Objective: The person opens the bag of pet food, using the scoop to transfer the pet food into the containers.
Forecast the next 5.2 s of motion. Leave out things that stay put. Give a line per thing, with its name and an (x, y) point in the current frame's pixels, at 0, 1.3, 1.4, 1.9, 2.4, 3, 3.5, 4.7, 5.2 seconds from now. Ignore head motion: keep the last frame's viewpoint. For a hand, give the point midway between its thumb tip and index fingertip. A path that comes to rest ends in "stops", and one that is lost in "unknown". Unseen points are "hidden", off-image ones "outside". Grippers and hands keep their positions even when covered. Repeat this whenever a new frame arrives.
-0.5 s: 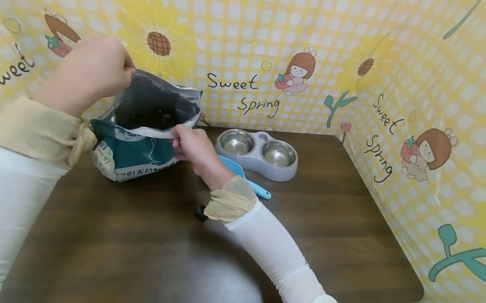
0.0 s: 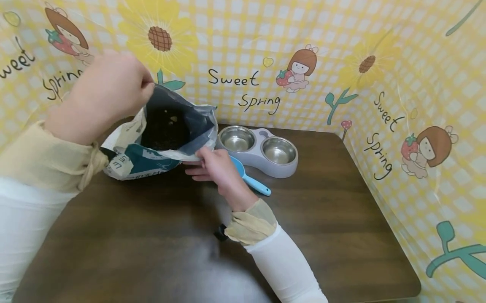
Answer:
teal and white pet food bag: (159, 136) (175, 150) (177, 151) (170, 146) (158, 126) (164, 137) stops
left hand: (138, 93) (164, 124) (164, 127) (162, 119) (148, 98) (150, 109) (159, 106) stops
right hand: (194, 161) (192, 159) (193, 159) (184, 156) (169, 133) (181, 147) (202, 145) (252, 187) (252, 187)

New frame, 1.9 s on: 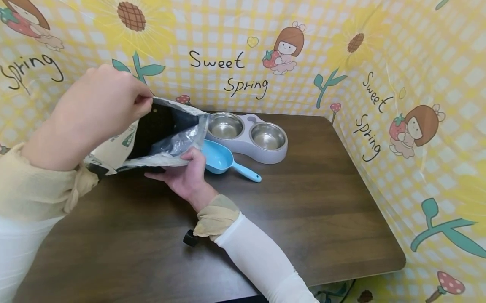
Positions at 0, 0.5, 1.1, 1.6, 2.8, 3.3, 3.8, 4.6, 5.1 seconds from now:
teal and white pet food bag: (148, 136) (134, 116) (141, 127) stops
light blue plastic scoop: (222, 160) (222, 160) (222, 160) (222, 160) (223, 162) (223, 163) (223, 168) (222, 131) (190, 124)
left hand: (134, 106) (119, 83) (121, 96) (131, 92) (132, 92) (133, 93) (136, 95) stops
right hand: (166, 147) (149, 123) (163, 138) (185, 135) (240, 177) (241, 177) (242, 173) (229, 142) (191, 135)

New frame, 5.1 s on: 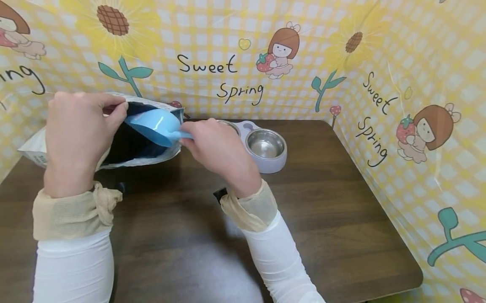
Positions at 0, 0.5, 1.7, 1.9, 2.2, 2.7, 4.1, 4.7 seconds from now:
light blue plastic scoop: (159, 128) (152, 129) (146, 142) (145, 143) (148, 143) (143, 143) (139, 137) (144, 137)
right hand: (176, 142) (165, 141) (153, 147) (150, 148) (148, 146) (145, 145) (142, 142) (151, 143)

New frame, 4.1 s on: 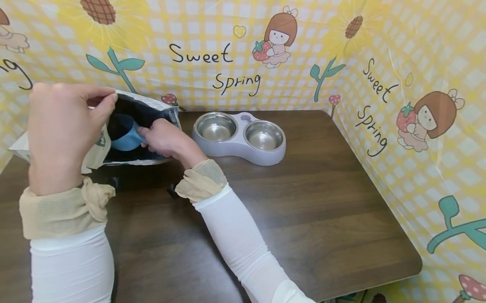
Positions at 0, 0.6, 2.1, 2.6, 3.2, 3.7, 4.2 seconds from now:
light blue plastic scoop: (126, 134) (132, 133) (138, 132) (135, 125) (130, 136) (140, 133) (151, 130)
right hand: (135, 138) (144, 138) (153, 137) (145, 136) (140, 144) (159, 138) (177, 135)

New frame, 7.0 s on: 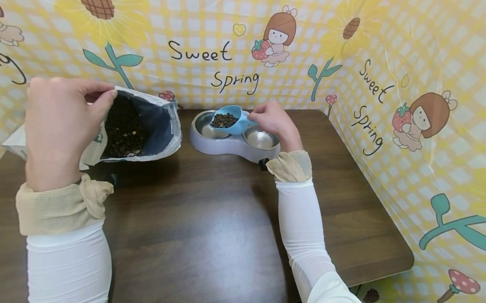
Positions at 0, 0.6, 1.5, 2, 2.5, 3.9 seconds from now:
light blue plastic scoop: (233, 120) (224, 122) (220, 123) (227, 119) (233, 109) (234, 113)
right hand: (242, 121) (236, 122) (227, 120) (237, 122) (238, 115) (244, 121)

